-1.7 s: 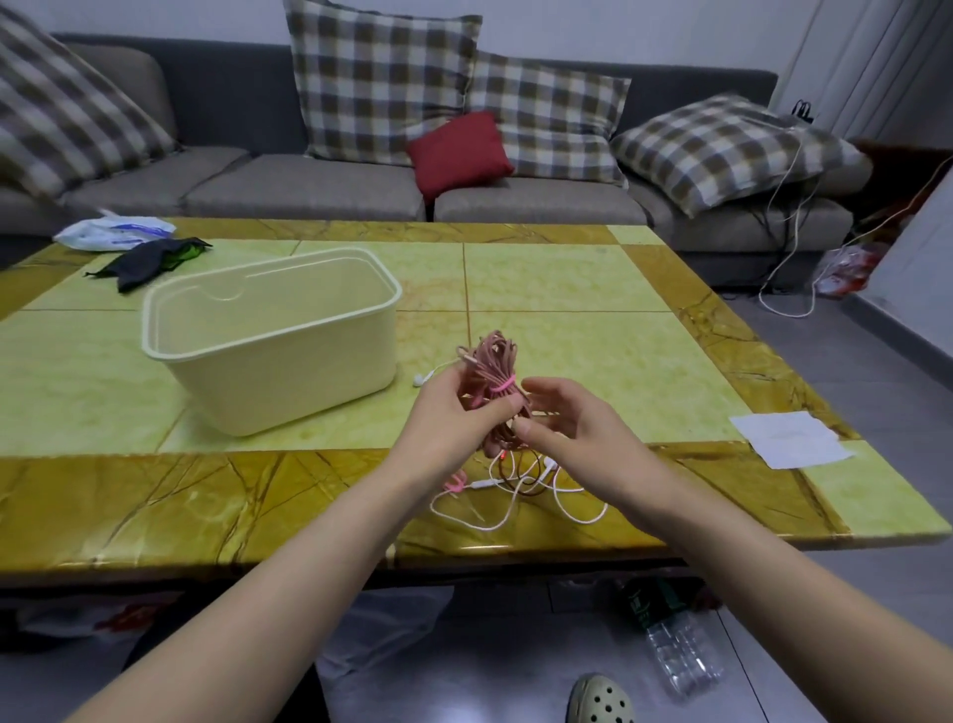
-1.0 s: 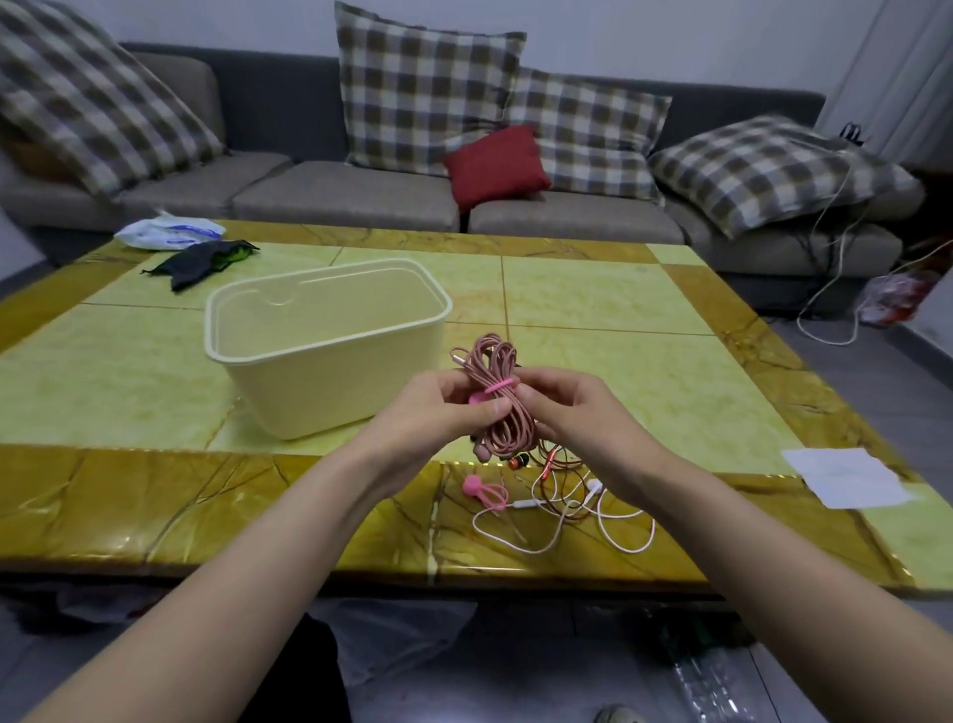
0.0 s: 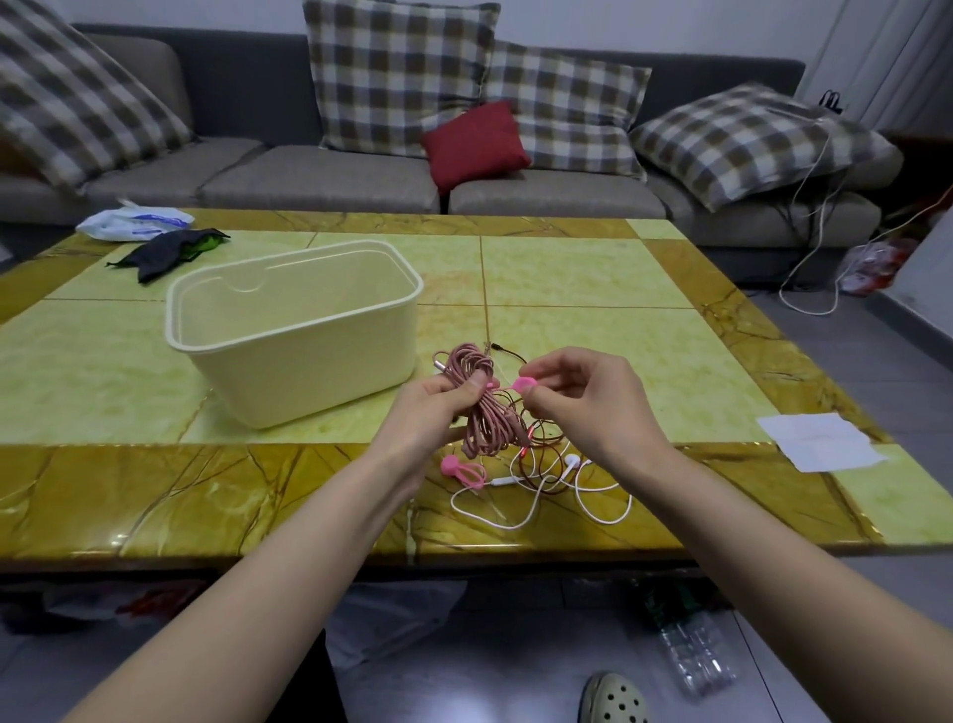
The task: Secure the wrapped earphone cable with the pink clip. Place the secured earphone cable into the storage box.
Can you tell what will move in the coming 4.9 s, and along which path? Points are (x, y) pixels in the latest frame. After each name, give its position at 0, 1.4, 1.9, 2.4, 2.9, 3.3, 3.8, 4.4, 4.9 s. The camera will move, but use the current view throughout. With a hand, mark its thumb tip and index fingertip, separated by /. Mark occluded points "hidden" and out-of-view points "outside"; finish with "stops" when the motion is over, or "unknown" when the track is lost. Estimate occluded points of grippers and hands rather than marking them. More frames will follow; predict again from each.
coiled rose-pink earphone cable: (482, 398) (481, 372) (492, 378) (542, 431) (548, 432) (532, 424) (531, 419) (468, 317) (320, 284)
pink magnetic cable clip: (520, 385) (502, 396) (516, 388) (521, 409) (525, 427) (510, 410) (512, 404) (456, 307) (326, 289)
left hand: (488, 372)/(496, 394) (502, 374)/(518, 391) (523, 389)/(527, 397) (526, 433)/(535, 411) (537, 421)/(534, 430) (513, 401)/(517, 403) (525, 399)/(522, 405) (404, 320)/(403, 299) (319, 313)/(319, 309)
right hand: (517, 382)/(517, 375) (505, 392)/(495, 378) (528, 417)/(502, 401) (506, 403)/(522, 434) (535, 391)/(560, 434) (517, 406)/(519, 414) (520, 403)/(518, 407) (458, 314)/(461, 306) (332, 285)/(328, 283)

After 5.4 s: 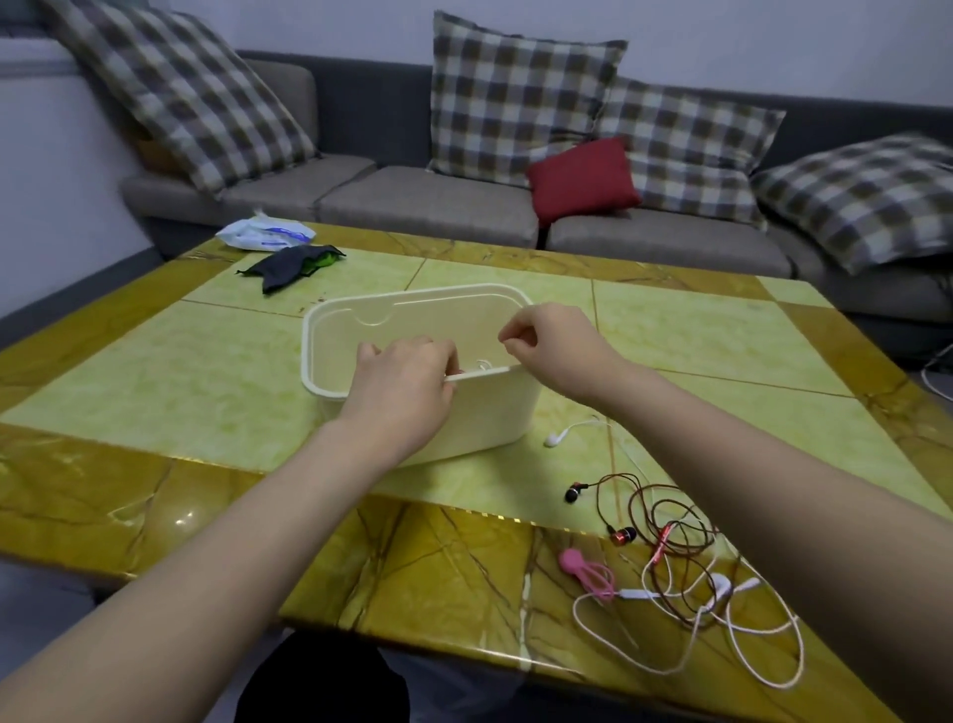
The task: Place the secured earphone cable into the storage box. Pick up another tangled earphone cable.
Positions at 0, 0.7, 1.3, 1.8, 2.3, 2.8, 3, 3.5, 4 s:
white earphones: (692, 604) (658, 610) (706, 585) (744, 600) (806, 473) (834, 543) (841, 542) (841, 491) (822, 610)
pink magnetic cable clip: (579, 565) (601, 581) (608, 578) (616, 574) stops
pink magnetic cable clip: (593, 577) (597, 582) (576, 567) (559, 554) stops
left hand: (457, 362)/(459, 357) (616, 572)/(600, 555) (577, 533)/(601, 503) (680, 582)/(670, 585) (669, 417)/(670, 455) (697, 430)/(698, 453) (786, 443)/(781, 464) (711, 462)/(707, 503) (797, 453)/(781, 471)
right hand: (514, 334)/(501, 336) (632, 605)/(625, 572) (687, 524)/(676, 525) (740, 579)/(759, 606) (851, 472)/(865, 523) (880, 443)/(865, 431) (819, 475)/(835, 353) (902, 452)/(892, 505) (809, 541)/(836, 416)

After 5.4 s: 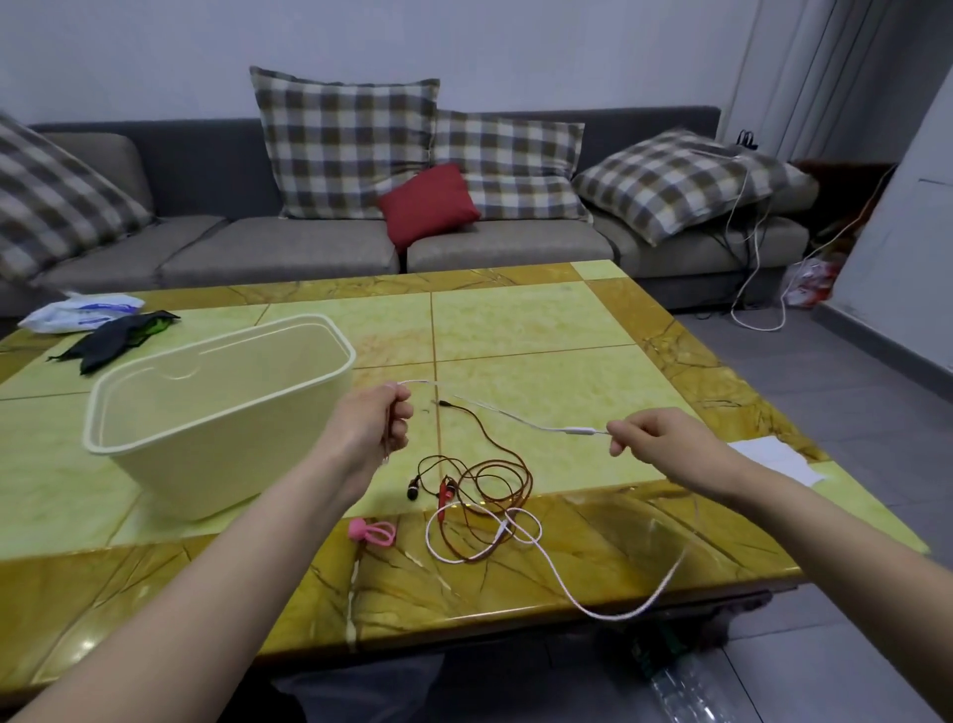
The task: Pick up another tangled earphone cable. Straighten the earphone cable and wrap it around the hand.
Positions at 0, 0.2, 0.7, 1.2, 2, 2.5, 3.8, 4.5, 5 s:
white earphones: (551, 431) (516, 478) (501, 434) (542, 444) (519, 391) (469, 355) (487, 414) (477, 447) (471, 409)
left hand: (398, 386)/(415, 394) (463, 379)/(487, 390) (422, 387)/(437, 413) (409, 355)/(433, 379) (408, 317)/(435, 337) (412, 340)/(438, 359) (450, 381)/(465, 396) (481, 415)/(497, 444) (452, 355)/(483, 338)
right hand: (606, 418)/(612, 459) (540, 415)/(549, 451) (568, 434)/(579, 470) (597, 329)/(602, 362) (624, 421)/(614, 450) (624, 239)/(600, 260) (523, 391)/(518, 415) (485, 409)/(492, 430) (518, 398)/(503, 429)

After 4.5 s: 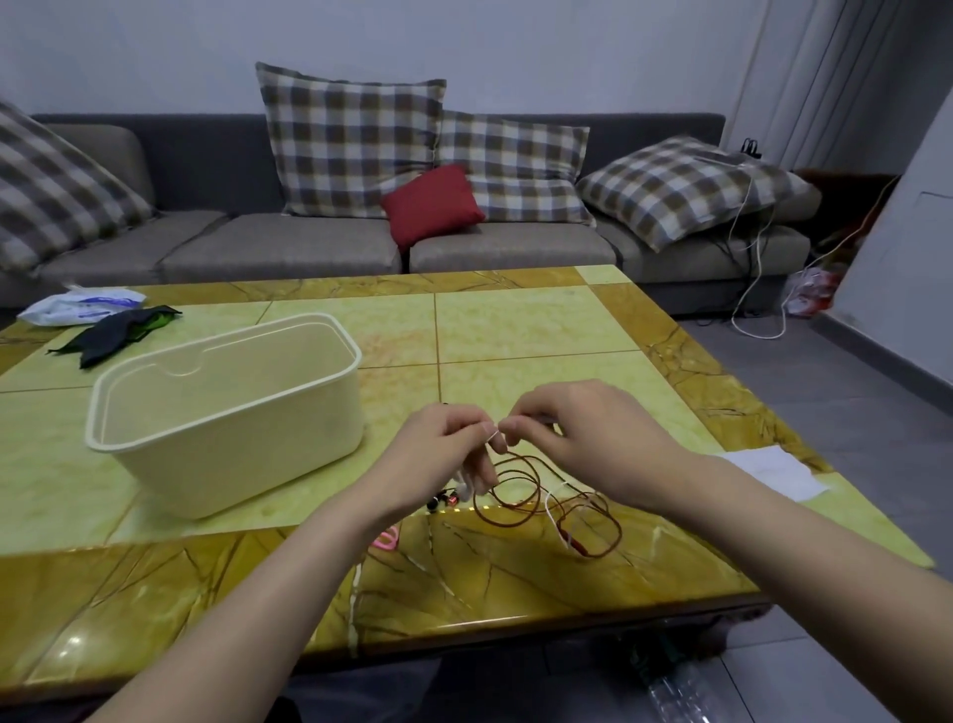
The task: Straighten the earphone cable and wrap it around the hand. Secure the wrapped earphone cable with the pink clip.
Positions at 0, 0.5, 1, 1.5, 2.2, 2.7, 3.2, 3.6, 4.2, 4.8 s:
white earphones: (485, 452) (481, 414) (472, 441) (490, 457) (490, 448) (494, 431) (478, 433) (504, 488) (477, 421) (489, 477)
left hand: (490, 420)/(506, 449) (464, 359)/(496, 343) (493, 412)/(515, 435) (492, 416)/(541, 407) (504, 423)/(523, 452) (490, 380)/(530, 354) (481, 384)/(511, 414) (523, 451)/(562, 466) (467, 376)/(499, 357) (501, 447)/(528, 469)
right hand: (495, 414)/(501, 435) (527, 403)/(512, 435) (494, 454)/(498, 483) (544, 387)/(548, 412) (511, 437)/(509, 457) (543, 419)/(552, 454) (509, 466)/(508, 503) (535, 412)/(541, 439) (515, 462)/(507, 492) (491, 493)/(497, 497)

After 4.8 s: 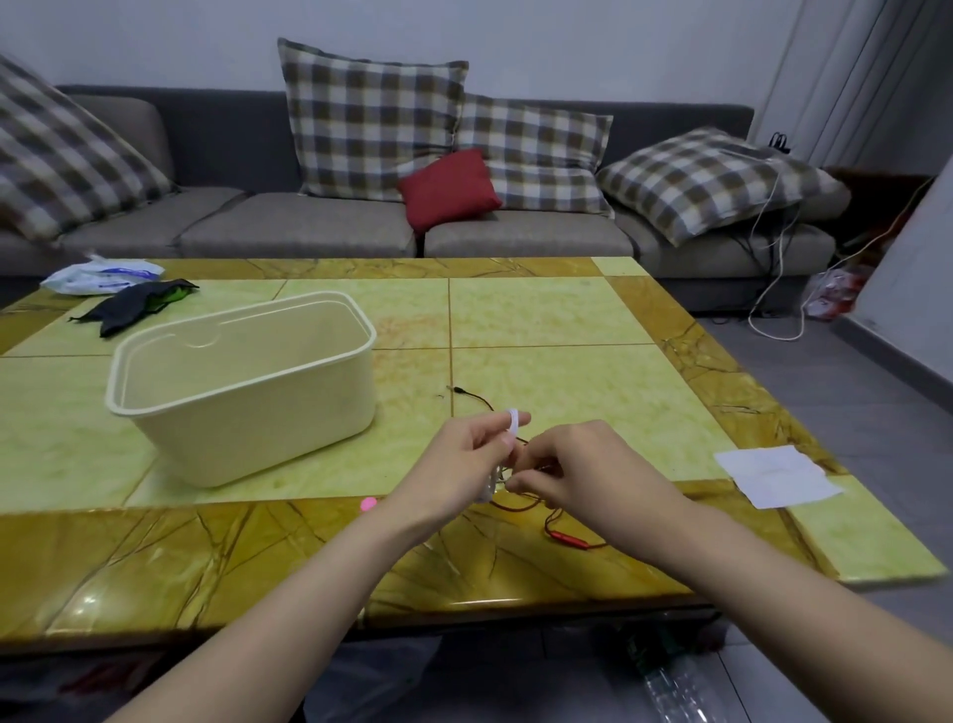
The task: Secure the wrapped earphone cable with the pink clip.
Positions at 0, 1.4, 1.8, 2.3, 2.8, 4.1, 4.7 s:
white earphones: (503, 456) (361, 459) (327, 452) (381, 464) (381, 464) (381, 464) (433, 486)
pink magnetic cable clip: (388, 514) (388, 514) (390, 504) (423, 470) (432, 508) (460, 511) (477, 475)
pink magnetic cable clip: hidden (385, 515) (390, 509) (429, 483) (428, 511) (420, 522) (414, 514)
left hand: (512, 431)/(539, 454) (361, 437)/(387, 432) (328, 472)/(373, 475) (436, 463)/(434, 476) (440, 514)/(435, 506) (428, 514)/(429, 512) (421, 466)/(439, 470)
right hand: (501, 475)/(507, 480) (399, 512)/(396, 477) (390, 492)/(395, 495) (428, 469)/(426, 481) (419, 503)/(429, 503) (442, 503)/(446, 518) (469, 465)/(465, 475)

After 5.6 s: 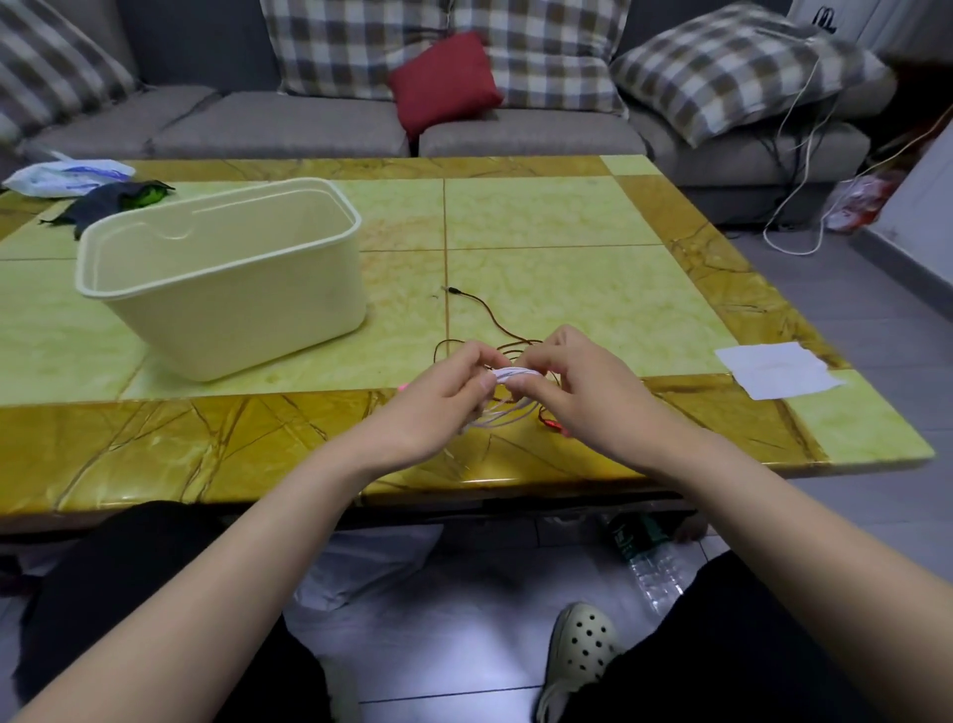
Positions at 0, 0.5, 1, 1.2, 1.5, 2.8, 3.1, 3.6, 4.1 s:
white earphones: (506, 391) (509, 404) (491, 427) (492, 431) (492, 420) (536, 420) (543, 428) (500, 397) (535, 433)
pink magnetic cable clip: hidden hidden (572, 469) (557, 418) (567, 460) (522, 414) (529, 420) (489, 413) (523, 416)
left hand: (494, 368)/(512, 371) (501, 414)/(500, 409) (495, 446)/(489, 464) (494, 450)/(480, 456) (481, 428)/(476, 456) (531, 425)/(532, 457) (532, 438)/(531, 465) (483, 398)/(492, 423) (498, 426)/(507, 440)
right hand: (496, 375)/(507, 390) (510, 377)/(514, 409) (495, 395)/(502, 428) (496, 396)/(503, 422) (501, 399)/(504, 416) (507, 393)/(490, 389) (511, 400)/(508, 393) (497, 425)/(500, 433) (525, 392)/(510, 392)

